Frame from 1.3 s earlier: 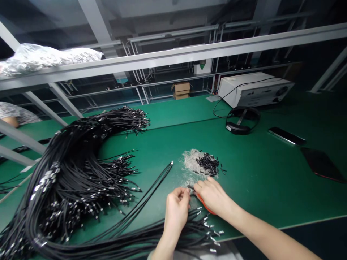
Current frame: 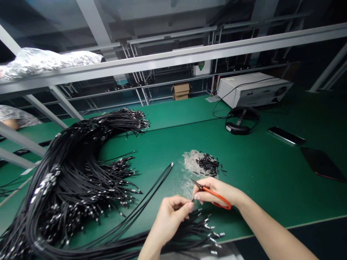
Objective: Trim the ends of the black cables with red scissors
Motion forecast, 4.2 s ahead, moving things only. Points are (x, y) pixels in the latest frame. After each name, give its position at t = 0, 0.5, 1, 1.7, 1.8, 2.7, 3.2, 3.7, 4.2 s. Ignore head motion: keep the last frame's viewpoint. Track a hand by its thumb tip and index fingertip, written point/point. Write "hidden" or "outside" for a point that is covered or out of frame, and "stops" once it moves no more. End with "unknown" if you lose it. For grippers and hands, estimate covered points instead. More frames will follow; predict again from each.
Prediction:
red scissors: (211, 194) (207, 208) (206, 205) (210, 198) (206, 198) (202, 205) (201, 202) (220, 219) (224, 227)
black cable with silver tip: (191, 203) (185, 199) (185, 201) (184, 200) (184, 200) (185, 195) (186, 196) (193, 211) (160, 184)
left hand: (193, 203)/(195, 211) (191, 198)/(192, 203) (190, 198)/(193, 202) (189, 196)/(191, 200) (189, 197)/(192, 199) (190, 194)/(191, 193) (191, 194)/(191, 194) (195, 210)/(199, 217) (167, 196)/(170, 192)
right hand: (196, 195)/(197, 199) (200, 201)/(204, 200) (207, 194)/(203, 198) (195, 186)/(196, 193) (193, 185)/(193, 193) (195, 196)/(198, 196) (196, 191)/(198, 197) (201, 203)/(204, 213) (208, 220)/(214, 228)

